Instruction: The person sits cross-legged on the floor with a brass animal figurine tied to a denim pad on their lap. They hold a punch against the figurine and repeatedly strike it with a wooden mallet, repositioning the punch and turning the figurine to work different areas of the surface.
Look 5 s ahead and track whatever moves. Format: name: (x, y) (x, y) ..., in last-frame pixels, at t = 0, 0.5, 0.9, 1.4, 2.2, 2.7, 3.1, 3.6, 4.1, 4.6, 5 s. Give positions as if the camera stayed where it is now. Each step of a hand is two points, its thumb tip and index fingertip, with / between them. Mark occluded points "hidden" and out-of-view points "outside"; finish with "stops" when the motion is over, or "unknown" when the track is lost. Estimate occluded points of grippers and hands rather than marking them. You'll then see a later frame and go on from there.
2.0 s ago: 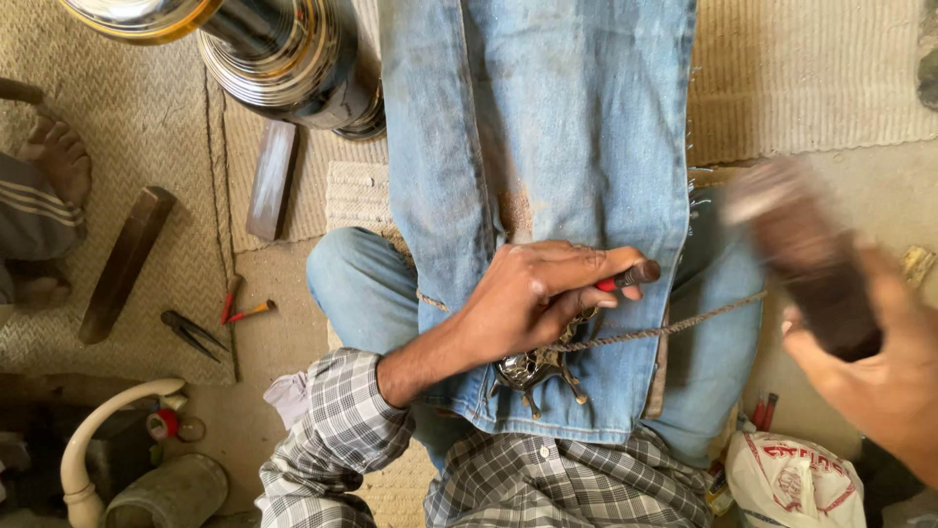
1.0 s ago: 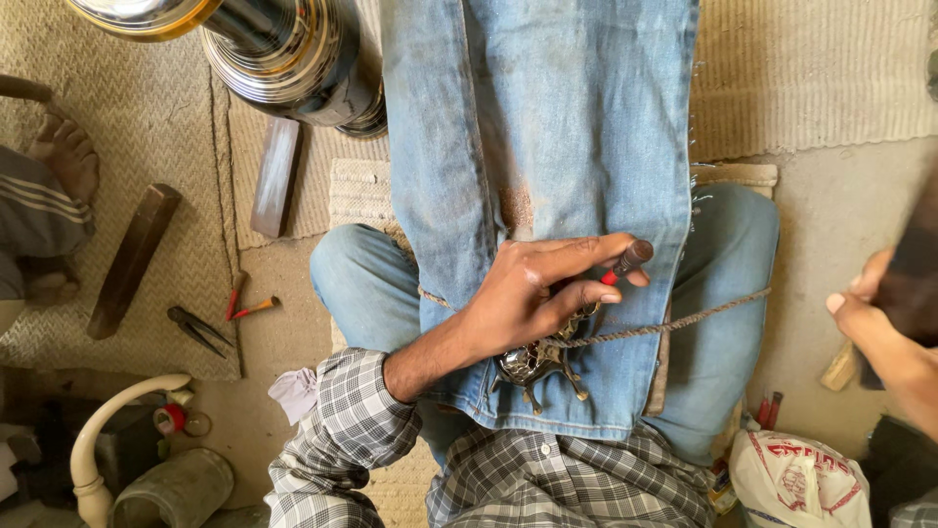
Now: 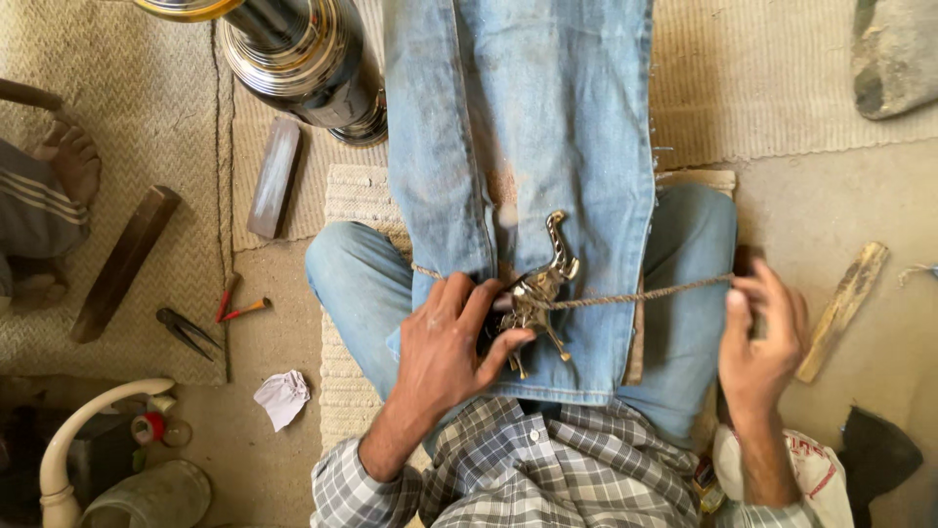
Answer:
dark wooden mallet: (744, 264) (744, 264) (744, 264) (744, 264) (744, 264) (744, 264) (763, 303) (866, 298) (874, 289) (851, 146) (788, 182)
red-banded metal punch: (501, 302) (498, 366) (501, 357) (497, 334) (489, 295) (512, 262) (574, 188) (622, 194) (633, 201) (630, 203) (622, 201)
brass animal figurine: (533, 296) (514, 321) (509, 318) (518, 316) (538, 304) stops
twisted rope: (616, 299) (557, 384) (554, 369) (545, 386) (564, 314) (606, 292) stops
left hand: (533, 335)/(502, 286) (497, 366)/(489, 358) (504, 346)/(487, 332) (532, 374)/(528, 354) (505, 294)/(496, 278) (495, 274)/(507, 240) (582, 209)/(585, 160) (615, 219)/(646, 164) (617, 220)/(666, 165) (611, 222)/(662, 171) (610, 226)/(652, 165)
right hand: (737, 290)/(757, 265) (543, 232)/(564, 222) (530, 222)/(544, 207) (576, 224)/(567, 215) (581, 322)/(589, 300) (745, 312)/(762, 291) (720, 347)/(774, 314) (806, 340)/(844, 316) (786, 345)/(805, 335) (767, 286)/(790, 257) (763, 293)/(803, 238)

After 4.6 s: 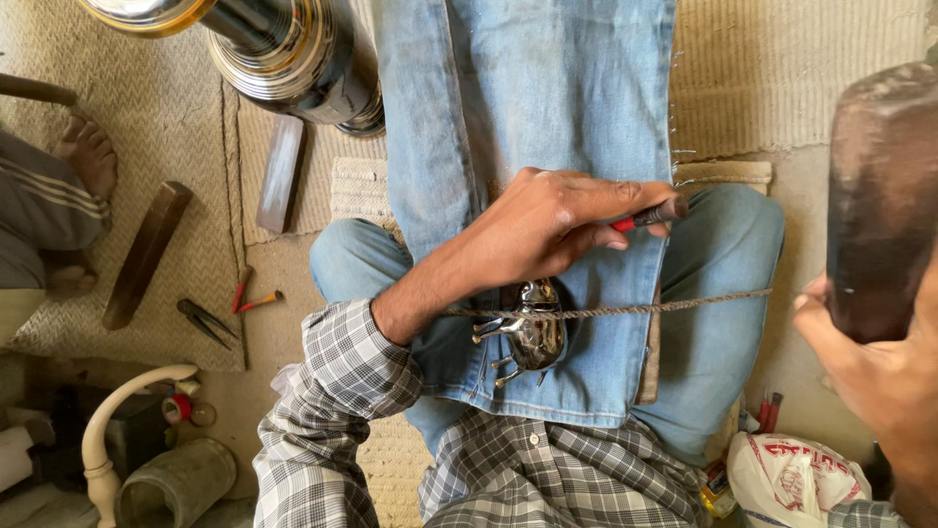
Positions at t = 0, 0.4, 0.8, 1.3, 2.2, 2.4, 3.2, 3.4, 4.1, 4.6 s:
dark wooden mallet: (882, 213) (810, 226) (760, 250) (755, 260) (708, 206) (711, 206) (779, 278) (804, 297) (817, 297) (868, 331)
red-banded metal punch: (638, 219) (628, 216) (633, 225) (629, 236) (564, 231) (563, 231) (616, 248) (614, 254) (601, 224) (610, 236)
left hand: (616, 237)/(673, 186) (616, 241)/(661, 180) (617, 247)/(670, 196) (616, 257)/(672, 204) (573, 237)/(571, 191) (572, 239)/(567, 189) (590, 263)/(648, 227) (582, 265)/(643, 233) (591, 246)/(634, 184) (591, 256)/(647, 206)
right hand: (792, 304)/(821, 276) (790, 308)/(841, 249) (774, 319)/(820, 244) (787, 320)/(809, 272) (817, 231)/(778, 156) (835, 243)/(765, 172) (774, 335)/(836, 259) (763, 340)/(829, 290) (740, 347)/(811, 291) (797, 315)/(825, 314)

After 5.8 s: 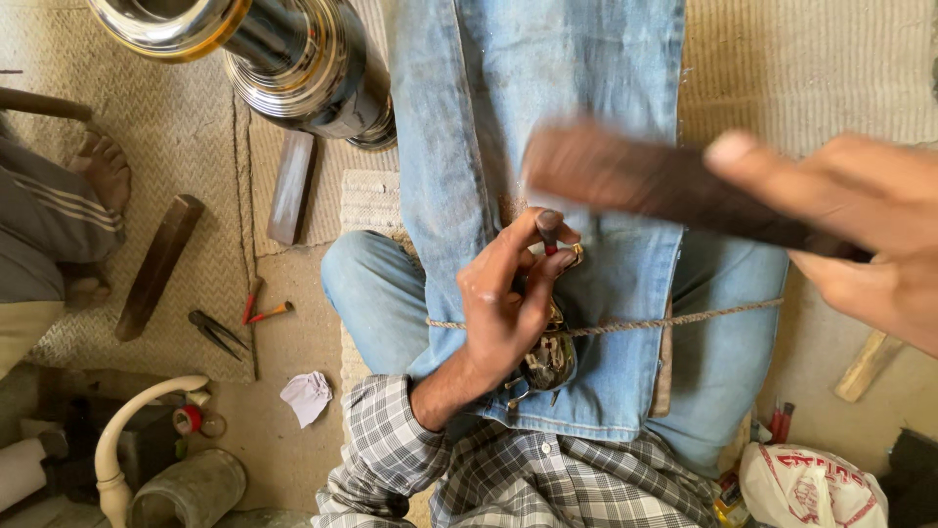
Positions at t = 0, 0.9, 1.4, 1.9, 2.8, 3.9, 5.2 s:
dark wooden mallet: (689, 191) (722, 238) (741, 239) (789, 187) (688, 172) (685, 234) (685, 191)
red-banded metal punch: (550, 239) (592, 246) (587, 242) (583, 240) (537, 254) (545, 265) (553, 251)
left hand: (561, 251)/(550, 211) (584, 266)/(613, 211) (581, 266)/(606, 207) (576, 261)/(599, 205) (550, 265)/(531, 235) (556, 266)/(543, 227) (555, 272)/(554, 230)
right hand: (790, 257)/(742, 159) (771, 299)/(771, 204) (786, 307)/(789, 223) (768, 280)/(792, 166) (788, 242)/(732, 130) (804, 273)/(723, 189) (771, 254)/(712, 153)

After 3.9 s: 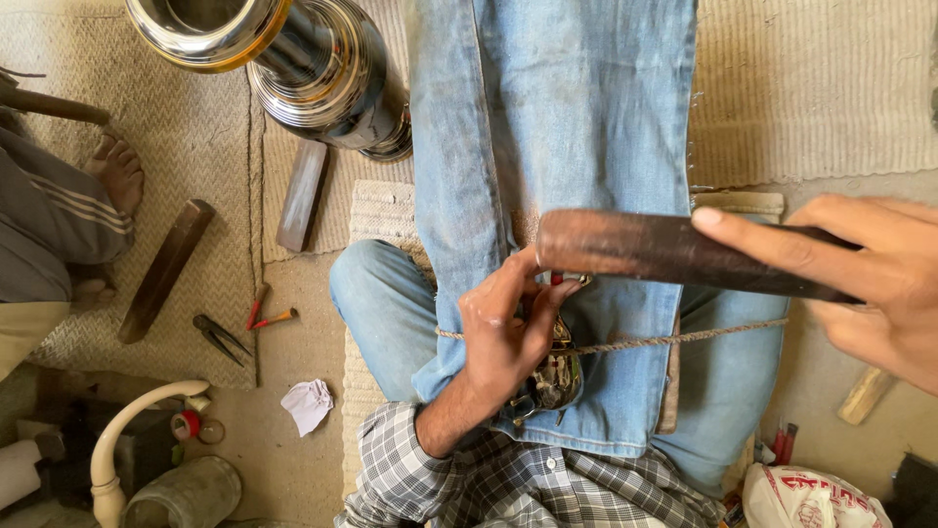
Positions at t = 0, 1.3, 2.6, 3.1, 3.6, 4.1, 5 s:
dark wooden mallet: (696, 252) (698, 211) (802, 370) (758, 491) stops
red-banded metal punch: (555, 279) (565, 266) (503, 352) (513, 348) (524, 468) (592, 258) (526, 427)
brass animal figurine: (554, 367) (554, 367) (554, 367) (549, 375) (558, 364) (829, 468) (526, 335)
twisted rope: (621, 345) (621, 345) (621, 345) (592, 360) (561, 462) (569, 475) (559, 441)
light blue denim cloth: (550, 198) (550, 198) (550, 198) (550, 198) (550, 198) (554, 189) (569, 211)
left hand: (566, 280)/(555, 242) (566, 286)/(567, 245) (491, 362)/(496, 330) (536, 368)/(508, 354) (531, 461)/(524, 436) (589, 236)/(557, 203) (511, 445)/(519, 428)
right hand: (811, 293)/(732, 210) (778, 274)/(722, 175) (773, 357)/(832, 322) (606, 329)/(607, 304) (550, 330)/(578, 285) (772, 426)/(853, 408) (539, 395)/(528, 387)

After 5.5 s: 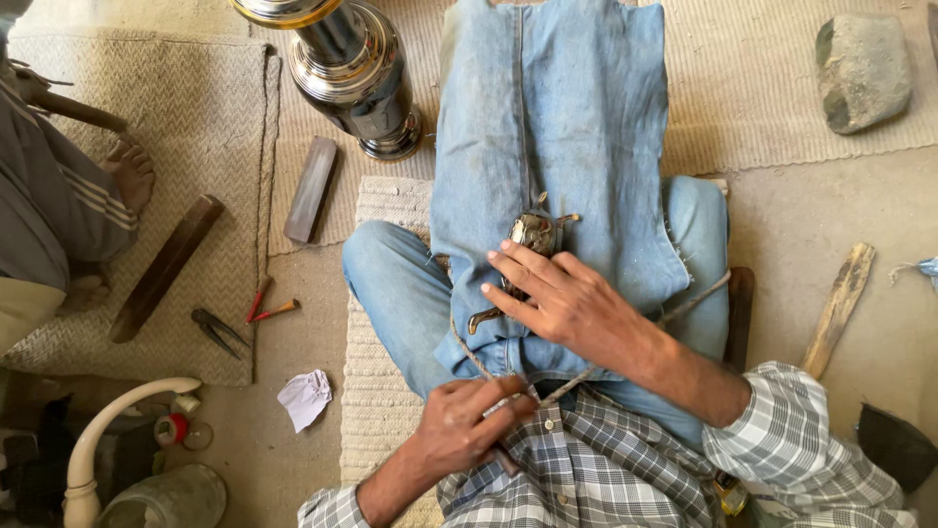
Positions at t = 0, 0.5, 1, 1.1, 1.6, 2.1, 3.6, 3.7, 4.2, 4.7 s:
dark wooden mallet: (737, 320) (737, 320) (737, 320) (737, 320) (756, 283) (786, 196) outside outside (719, 94) (783, 154)
red-banded metal punch: (503, 459) (451, 261) (481, 279) (483, 277) (543, 174) (575, 185) (555, 182) (559, 179) (595, 192) (588, 191)
brass animal figurine: (531, 246) (526, 258) (532, 256) (537, 255) (546, 206) stops
twisted rope: (551, 397) (574, 276) (611, 274) (613, 261) (622, 264) stops
left hand: (520, 421)/(526, 401) (496, 264)/(464, 257) (531, 293)/(502, 259) (524, 288)/(499, 249) (551, 198)/(547, 168) (579, 218)/(583, 162) (564, 208)/(555, 152) (565, 206)/(559, 148) (590, 218)/(614, 158) (587, 221)/(604, 158)
right hand: (533, 302)/(493, 286) (653, 304)/(650, 286) (743, 245)/(746, 202) (731, 268)/(743, 224) (730, 344)/(770, 313) (753, 314)/(762, 296) (716, 218)/(671, 141) (714, 211)/(684, 123) (736, 278)/(753, 208) (754, 279)/(769, 278)

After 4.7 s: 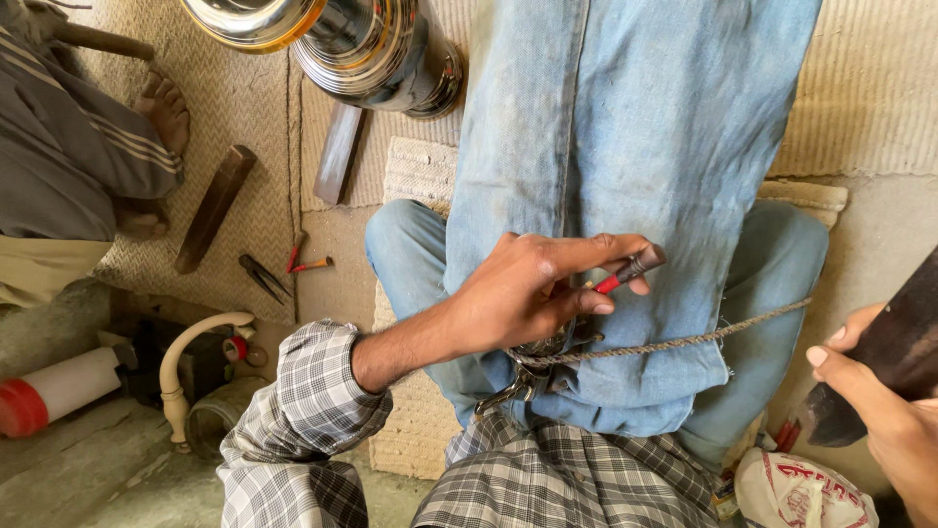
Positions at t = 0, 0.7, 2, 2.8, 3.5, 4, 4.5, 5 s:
dark wooden mallet: (887, 355) (767, 313) (856, 460) (799, 329) (817, 247) (743, 220) (700, 210) (694, 166)
red-banded metal punch: (621, 274) (629, 292) (630, 338) (613, 264) (609, 274) (582, 260) (550, 270) (544, 280)
left hand: (613, 307)/(651, 240) (607, 316)/(666, 262) (597, 349)/(685, 329) (605, 302)/(644, 230) (603, 301)/(643, 231) (581, 290)/(589, 218) (568, 291)/(550, 239) (564, 294)/(539, 248)
right hand: (822, 357)/(841, 361) (771, 370)/(814, 310) (812, 440)/(830, 455) (752, 364)/(832, 330) (770, 330)/(806, 272) (811, 286)/(811, 207) (793, 251)/(791, 229) (802, 232)/(735, 163)

